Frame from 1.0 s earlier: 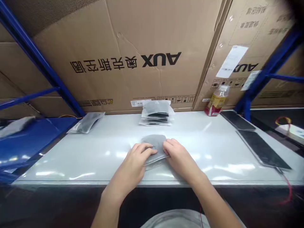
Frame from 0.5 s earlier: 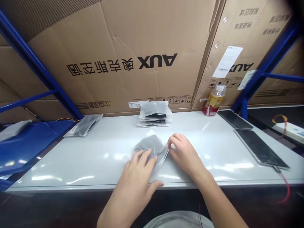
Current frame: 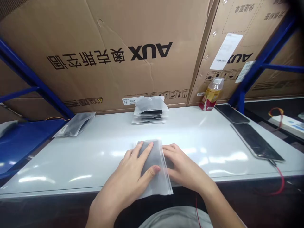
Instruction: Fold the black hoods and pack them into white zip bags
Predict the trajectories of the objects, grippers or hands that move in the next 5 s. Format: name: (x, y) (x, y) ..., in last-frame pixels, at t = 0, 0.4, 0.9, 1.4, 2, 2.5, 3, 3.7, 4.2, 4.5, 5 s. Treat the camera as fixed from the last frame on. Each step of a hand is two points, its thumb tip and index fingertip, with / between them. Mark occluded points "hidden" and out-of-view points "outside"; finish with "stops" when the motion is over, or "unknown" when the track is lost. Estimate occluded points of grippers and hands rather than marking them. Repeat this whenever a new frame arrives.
frosted white zip bag: (152, 170) (150, 174) (146, 170) (145, 169) (151, 162) (151, 164) (156, 167) (137, 165) (151, 102) stops
black hood with white lettering: (151, 163) (150, 166) (144, 164) (142, 164) (151, 159) (152, 161) (156, 162) (139, 158) (152, 102) (149, 102) (149, 102)
left hand: (157, 166)/(152, 144) (165, 174)/(158, 143) (158, 158)/(157, 146) (156, 154)/(155, 143) (159, 168)/(166, 158) (154, 159)/(151, 145) (154, 162)/(153, 147) (135, 159)/(139, 141) (159, 112)/(158, 97) (162, 165)/(163, 145) (157, 164)/(161, 147)
right hand: (161, 169)/(154, 161) (163, 176)/(155, 173) (162, 143)/(160, 149) (166, 167)/(169, 180) (163, 150)/(155, 149) (156, 154)/(153, 144) (160, 159)/(157, 147) (188, 147)/(182, 148) (188, 151)/(182, 152) (172, 160)/(168, 150) (160, 167)/(159, 147)

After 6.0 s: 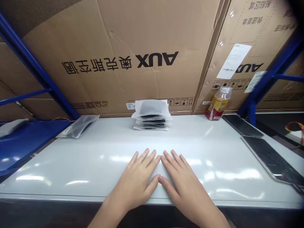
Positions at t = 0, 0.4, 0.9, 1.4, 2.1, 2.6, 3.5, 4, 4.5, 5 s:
frosted white zip bag: (152, 108) (152, 108) (140, 181) (148, 185) (154, 176) (135, 171) (101, 148) stops
black hood with white lettering: (152, 108) (153, 108) (138, 174) (147, 175) (154, 171) (189, 148) (163, 150) (163, 153) (161, 162) (170, 165)
left hand: (156, 173)/(163, 157) (134, 114)/(143, 109) (157, 216)/(147, 217) (156, 174)/(159, 154) (161, 169)/(159, 146) (144, 162)/(141, 146) (161, 175)/(165, 147) (139, 166)/(154, 155) (142, 183)/(145, 190) (167, 189)/(166, 153)
right hand: (160, 178)/(160, 157) (162, 177)/(161, 157) (164, 177)/(162, 157) (169, 155)/(168, 168) (161, 167)/(160, 169) (198, 143)/(193, 144) (178, 150)/(168, 142) (197, 167)/(190, 170) (197, 175)/(187, 174) (199, 148)/(194, 145)

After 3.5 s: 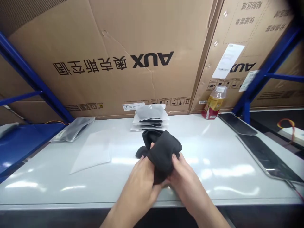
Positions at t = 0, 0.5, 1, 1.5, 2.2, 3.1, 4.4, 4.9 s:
black hood with white lettering: (161, 152) (161, 155) (159, 164) (168, 168) (167, 171) (146, 177) stops
frosted white zip bag: (151, 113) (151, 113) (151, 113) (151, 113) (151, 113) (132, 107) (147, 186) (144, 178)
black hood with 0 logo: hidden hidden hidden hidden (152, 113) (134, 108) (148, 178) (145, 172)
left hand: (159, 178)/(162, 150) (136, 170)/(152, 157) (140, 187)/(143, 194) (166, 192)/(164, 155) (159, 173)/(161, 152) (115, 111)/(116, 115) (147, 153)/(146, 144) (137, 158)/(128, 138)
right hand: (176, 152)/(165, 144) (195, 168)/(188, 171) (195, 177)/(186, 176) (196, 149)/(192, 145) (177, 167)/(177, 149) (181, 168)/(178, 150) (169, 175)/(175, 192) (159, 168)/(168, 168)

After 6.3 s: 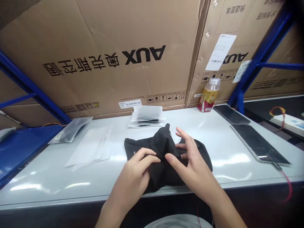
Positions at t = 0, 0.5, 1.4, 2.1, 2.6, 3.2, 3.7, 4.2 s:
black hood with 0 logo: (162, 155) (161, 169) (161, 160) (170, 163) (159, 167) (163, 162) stops
left hand: (141, 168)/(161, 164) (118, 185)/(130, 172) (139, 128)/(139, 133) (129, 189)/(139, 197) (150, 147)/(153, 139) (157, 187)/(159, 155) (137, 130)/(139, 126) (132, 118)/(130, 123)
right hand: (171, 150)/(176, 130) (205, 145)/(203, 134) (205, 154)/(203, 153) (204, 144)/(216, 158) (182, 148)/(174, 141) (173, 161)/(171, 144) stops

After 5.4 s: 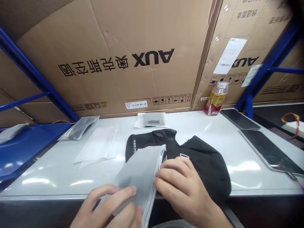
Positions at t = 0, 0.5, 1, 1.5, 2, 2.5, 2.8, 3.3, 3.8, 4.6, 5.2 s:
frosted white zip bag: (138, 184) (131, 189) (151, 187) (149, 179) (151, 177) (109, 151) (94, 141) (94, 153) stops
large black hood: (139, 184) (132, 189) (150, 187) (148, 179) (152, 174) (174, 172) (182, 160) (176, 152) (176, 161) (181, 163) (180, 166)
right hand: (162, 184)/(155, 186) (174, 160)/(165, 164) (180, 166)/(178, 170) (164, 181)/(162, 166) (167, 173)/(166, 172) (193, 157)/(189, 152) (199, 150)/(194, 144) (183, 145)/(180, 133) (188, 158)/(195, 130) (228, 144)/(229, 134) (229, 163)/(223, 149)

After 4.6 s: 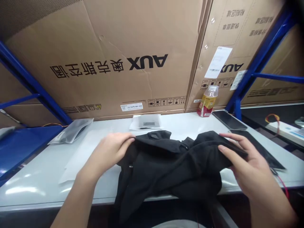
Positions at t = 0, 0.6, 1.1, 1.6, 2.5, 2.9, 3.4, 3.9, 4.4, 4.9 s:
large black hood: (173, 163) (173, 166) (171, 176) (170, 173) (168, 172) (172, 183) stops
white zip bag with printed label: (146, 122) (146, 122) (146, 122) (146, 122) (146, 122) (148, 120) (160, 152) stops
left hand: (134, 139)/(138, 142) (144, 202)/(150, 205) (153, 153)/(157, 144) (162, 182)/(160, 155) (164, 146)/(165, 139) (146, 126)/(146, 120) (142, 158)/(152, 154) (152, 171)/(165, 160) (153, 166)/(160, 164) (128, 163)/(135, 165)
right hand: (218, 144)/(219, 135) (219, 162)/(214, 149) (198, 142)/(195, 131) (175, 164)/(170, 149) (176, 161)/(173, 146) (176, 162)/(173, 147) (185, 162)/(177, 149) (183, 172)/(180, 177) (186, 169)/(190, 179) (193, 166)/(196, 174)

